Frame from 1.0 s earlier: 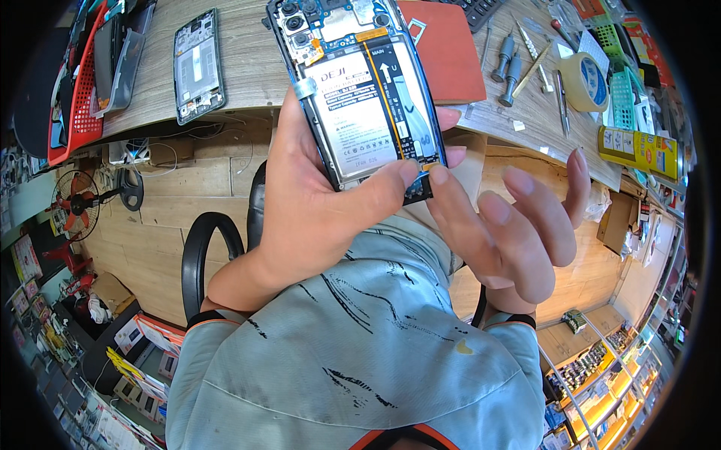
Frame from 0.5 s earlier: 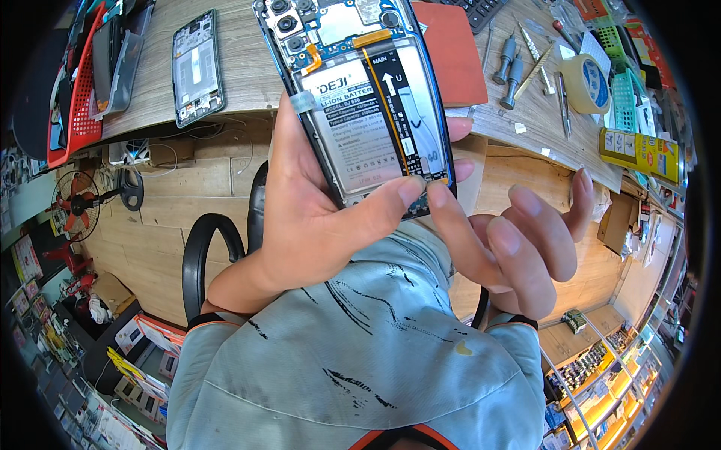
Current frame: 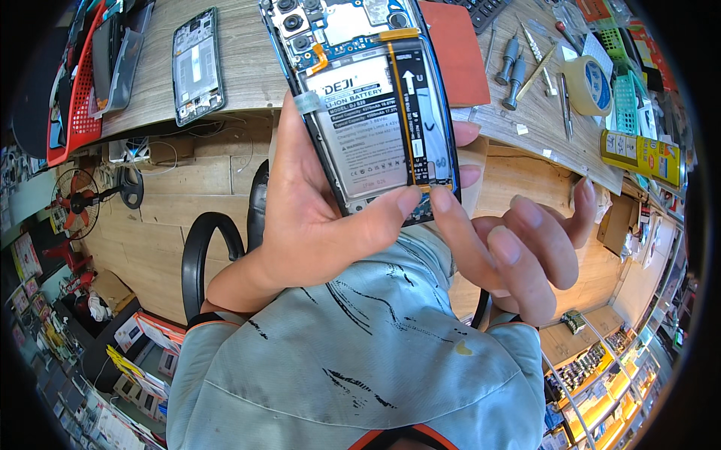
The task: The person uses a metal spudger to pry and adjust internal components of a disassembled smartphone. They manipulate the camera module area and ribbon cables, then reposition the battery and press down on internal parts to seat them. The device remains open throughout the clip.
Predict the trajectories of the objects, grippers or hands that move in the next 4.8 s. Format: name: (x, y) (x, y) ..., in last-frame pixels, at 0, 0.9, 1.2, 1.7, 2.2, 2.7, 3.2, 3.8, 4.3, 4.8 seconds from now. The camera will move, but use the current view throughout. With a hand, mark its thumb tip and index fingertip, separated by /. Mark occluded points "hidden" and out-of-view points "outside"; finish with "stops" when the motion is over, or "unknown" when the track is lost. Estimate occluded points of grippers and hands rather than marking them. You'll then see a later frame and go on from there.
open smartphone with exposed battery and circuit board: (363, 109) (361, 111) (360, 111) (361, 113) (369, 111) (372, 110) (377, 109) (403, 136) (396, 156) (404, 165)
left hand: (422, 187)/(394, 68) (420, 178)/(380, 68) (419, 180)/(386, 70) (420, 182)/(393, 72) (420, 186)/(393, 71) (424, 179)/(391, 75) (423, 192)/(386, 72) (413, 222)/(394, 89) (404, 171)/(402, 109) (416, 178)/(414, 111)
right hand: (456, 194)/(421, 196) (446, 179)/(426, 197) (449, 188)/(424, 199) (450, 199)/(420, 200) (442, 192)/(416, 206) (431, 177)/(424, 194) (431, 183)/(423, 200) (400, 258)/(452, 127) (390, 266)/(436, 145) (390, 258)/(440, 154)

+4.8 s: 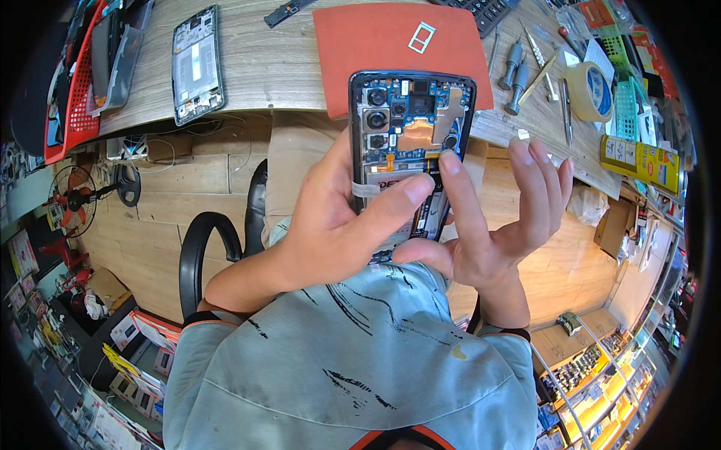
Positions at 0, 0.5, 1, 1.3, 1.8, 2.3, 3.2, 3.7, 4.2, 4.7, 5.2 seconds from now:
open smartphone with exposed battery and circuit board: (408, 170) (416, 190) (428, 217) (429, 231) (430, 257) (434, 264) (434, 255) (426, 221) (427, 206) (427, 206) (433, 204)
left hand: (421, 184)/(419, 116) (425, 200)/(423, 162) (431, 237)/(422, 193) (429, 253)/(413, 211) (414, 272)/(413, 227) (427, 249)/(422, 226) (420, 272)/(415, 227) (423, 236)/(408, 199) (429, 222)/(420, 173) (420, 226)/(425, 164) (415, 214)/(427, 166)
right hand: (391, 262)/(444, 160) (390, 272)/(450, 192) (432, 237)/(477, 199) (432, 239)/(473, 211) (441, 246)/(466, 221) (451, 242)/(465, 224) (438, 246)/(463, 215) (431, 233)/(462, 206) (432, 219)/(465, 195) (434, 208)/(461, 185) (437, 202)/(465, 183)

